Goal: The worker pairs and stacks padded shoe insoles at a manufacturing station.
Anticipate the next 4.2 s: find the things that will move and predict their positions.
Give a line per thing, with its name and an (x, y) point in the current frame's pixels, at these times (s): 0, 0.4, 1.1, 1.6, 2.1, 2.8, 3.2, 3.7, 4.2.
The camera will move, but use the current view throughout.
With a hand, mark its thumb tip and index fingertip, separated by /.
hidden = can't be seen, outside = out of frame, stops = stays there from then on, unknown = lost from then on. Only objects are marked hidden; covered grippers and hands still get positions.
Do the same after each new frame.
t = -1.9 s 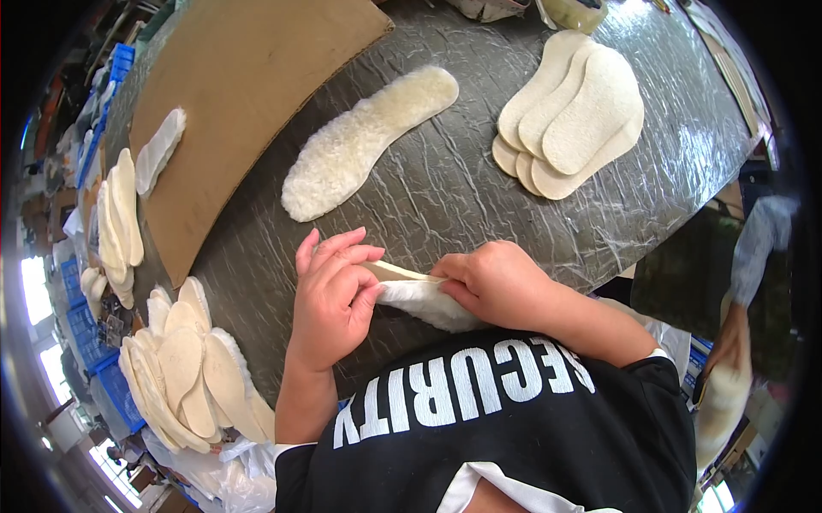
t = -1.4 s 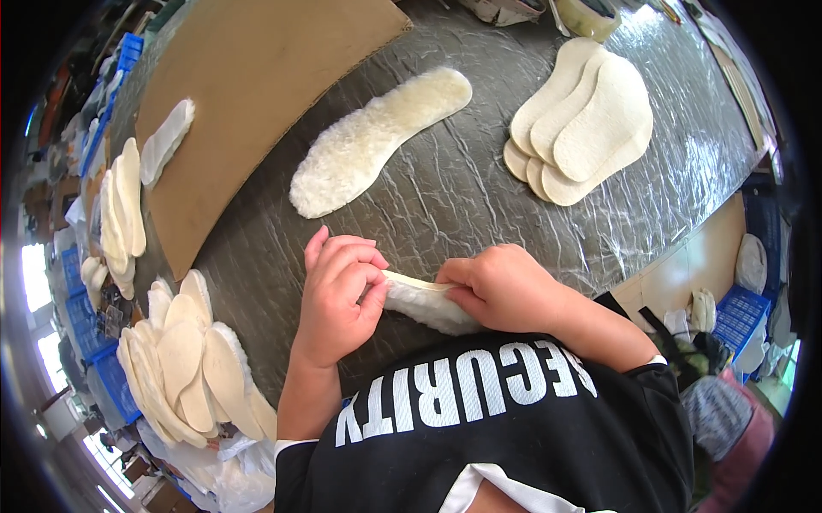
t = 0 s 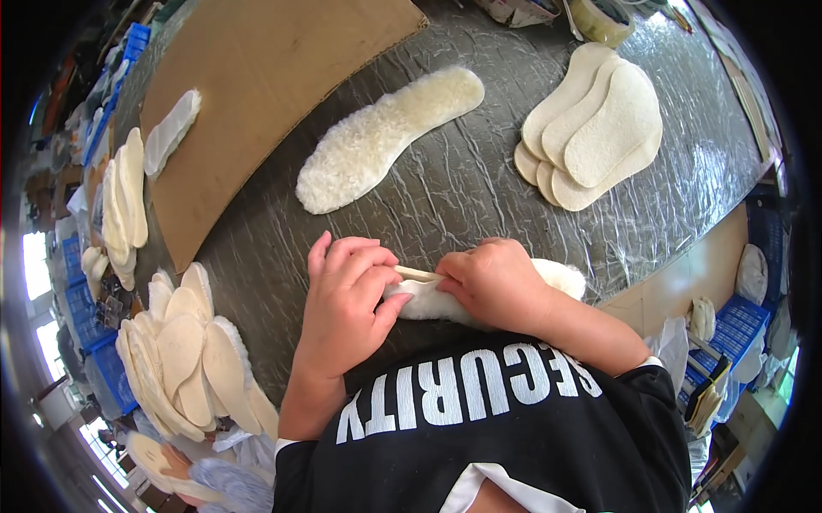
fleece insole with felt backing: (447, 292) (445, 295) (452, 290) (453, 291) (455, 293) (456, 294) (454, 308) stops
left hand: (400, 297)/(393, 283) (391, 287)/(395, 279) (404, 304)/(403, 295) (398, 311)/(398, 296) (412, 318)/(406, 306) (401, 297)/(393, 290) (392, 310)/(386, 300) (417, 325)/(401, 302) (408, 322)/(404, 312)
right hand: (441, 291)/(448, 281) (445, 290)/(450, 280) (447, 280)/(455, 273) (445, 278)/(454, 273) (445, 272)/(455, 269) (447, 284)/(451, 273) (447, 329)/(448, 295) (451, 323)/(447, 291) (450, 321)/(445, 292)

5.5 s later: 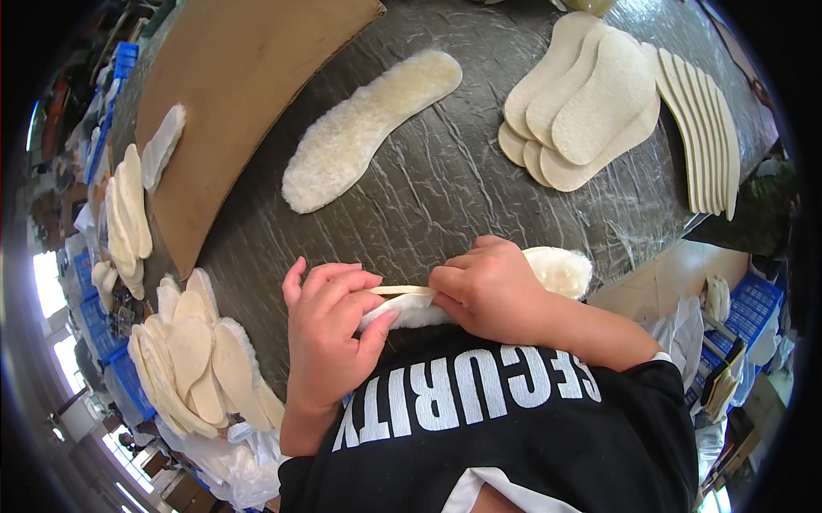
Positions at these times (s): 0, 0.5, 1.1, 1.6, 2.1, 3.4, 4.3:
fleece insole with felt backing: (439, 305) (440, 305) (451, 304) (503, 279) (513, 266) (487, 280) (487, 291)
left hand: (387, 315)/(378, 309) (380, 308)/(375, 307) (402, 308)/(396, 308) (401, 321)/(403, 311) (376, 294)/(382, 281) (426, 297)/(409, 282) (405, 285)/(392, 281)
right hand: (440, 307)/(447, 297) (439, 309)/(453, 300) (427, 306)/(438, 294) (426, 287)/(439, 280) (419, 268)/(437, 263) (451, 275)/(471, 272) (450, 293)/(466, 286)

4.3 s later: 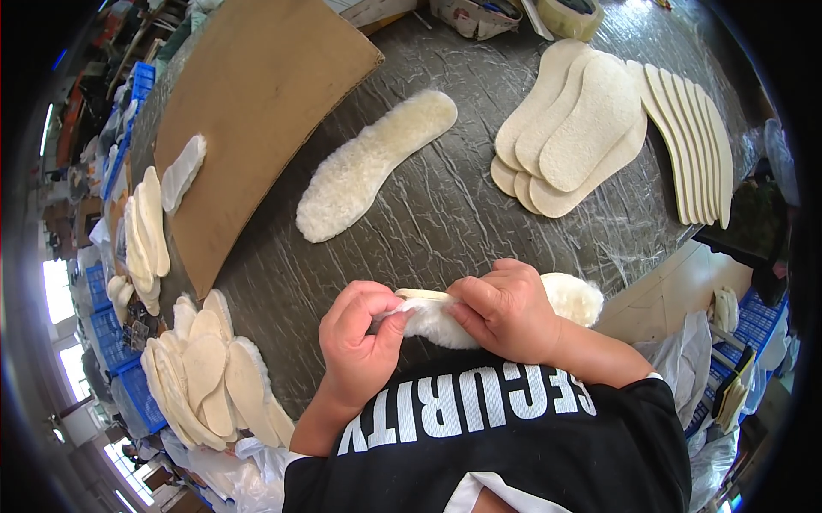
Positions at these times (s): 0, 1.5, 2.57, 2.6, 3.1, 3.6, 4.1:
fleece insole with felt backing: (482, 312) (495, 282) (471, 326) (470, 327) (467, 329) (473, 337) (475, 331)
left hand: (407, 307)/(396, 303) (393, 287)/(377, 275) (384, 341)/(383, 313) (382, 342)/(381, 315) (387, 351)/(391, 334) (453, 345)/(452, 341) (454, 348)/(449, 342)
right hand: (449, 315)/(463, 308) (452, 229)/(450, 243) (414, 291)/(402, 286) (432, 305)/(408, 282) (501, 345)/(485, 319) (497, 353)/(490, 337) (498, 344)/(491, 331)

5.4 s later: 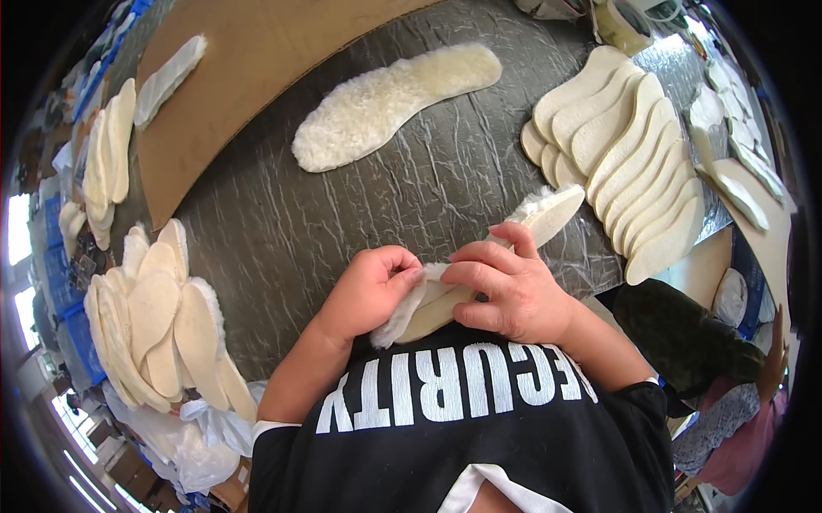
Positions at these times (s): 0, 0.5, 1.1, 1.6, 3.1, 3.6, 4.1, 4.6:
fleece insole with felt backing: (469, 272) (467, 272) (470, 269) (470, 275) (480, 276) (483, 274) (487, 277) (480, 263)
left hand: (420, 277)/(419, 278) (431, 297)/(433, 275) (429, 302)/(428, 298) (428, 307)/(429, 297) (395, 308)/(391, 301) (391, 300)/(382, 300) (386, 302)/(384, 299) (373, 259)/(381, 254)
right hand: (472, 322)/(469, 318) (473, 311)/(470, 304) (477, 291)/(470, 261) (467, 303)/(464, 286) (471, 296)/(468, 287) (468, 289)/(470, 276) (430, 299)/(436, 284) (438, 255)/(447, 243)

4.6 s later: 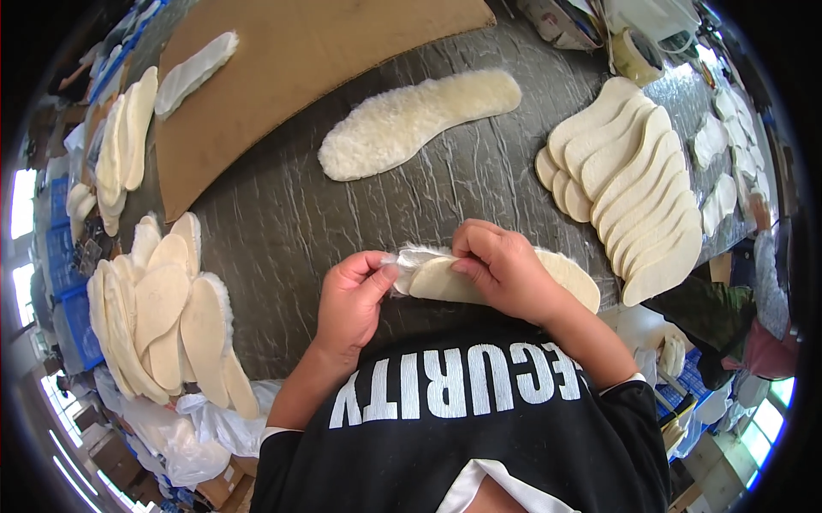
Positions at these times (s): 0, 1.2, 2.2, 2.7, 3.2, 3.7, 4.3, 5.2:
fleece insole with felt backing: (488, 280) (484, 272) (92, 167) (139, 126) stops
white fleece insole liner: (195, 73) (195, 73) (195, 73) (191, 80) (472, 232) (436, 254) (426, 250) (446, 257)
left hand: (389, 269)/(397, 265) (458, 316)/(458, 242) (73, 194)/(73, 185) (223, 76)/(221, 76) (350, 307)/(371, 300) (327, 302)/(353, 303) (319, 299)/(347, 299) (332, 295)/(346, 286)
right hand: (452, 270)/(461, 258) (476, 308)/(486, 235) (454, 218)/(439, 191) (444, 271)/(435, 253) (533, 194)/(512, 166) (517, 204)/(529, 192) (515, 196)/(525, 175) (539, 262)/(541, 256)

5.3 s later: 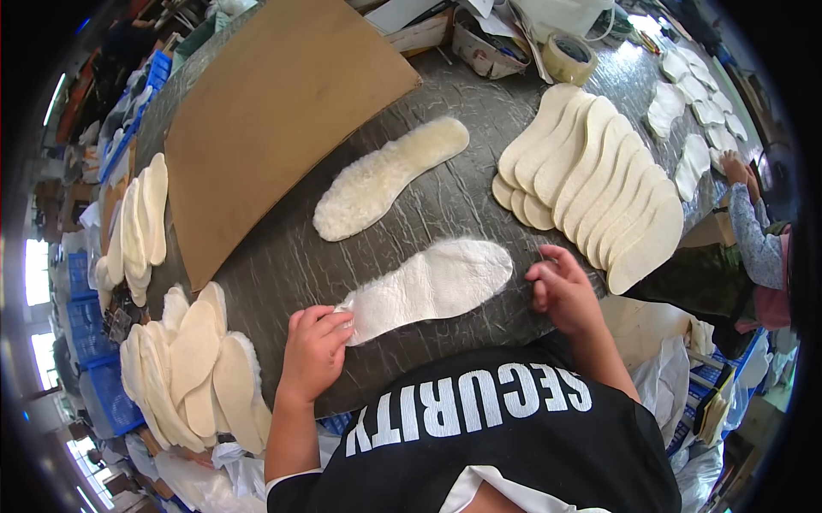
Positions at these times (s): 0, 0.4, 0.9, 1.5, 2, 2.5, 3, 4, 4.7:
white fleece insole liner: (424, 287) (413, 294) (401, 297) (399, 280) stops
cream felt insole: (649, 245) (649, 245) (649, 245) (667, 242) (688, 255) (766, 252) (386, 277) (441, 288) (452, 282)
left hand: (340, 341)/(348, 331) (332, 350)/(342, 337) (319, 348)/(320, 348) (285, 310)/(285, 296) (571, 257)/(586, 247) (603, 226)/(590, 218) (318, 186)/(412, 157) (420, 361)/(401, 291) (425, 355)/(406, 284)
right hand: (540, 268)/(538, 256) (469, 270)/(467, 253) (503, 261)/(504, 252) (601, 280)/(624, 252) (681, 260)/(678, 246) (771, 290)/(770, 278) (474, 354)/(466, 331) (502, 299)/(484, 273) (496, 303)/(471, 278)

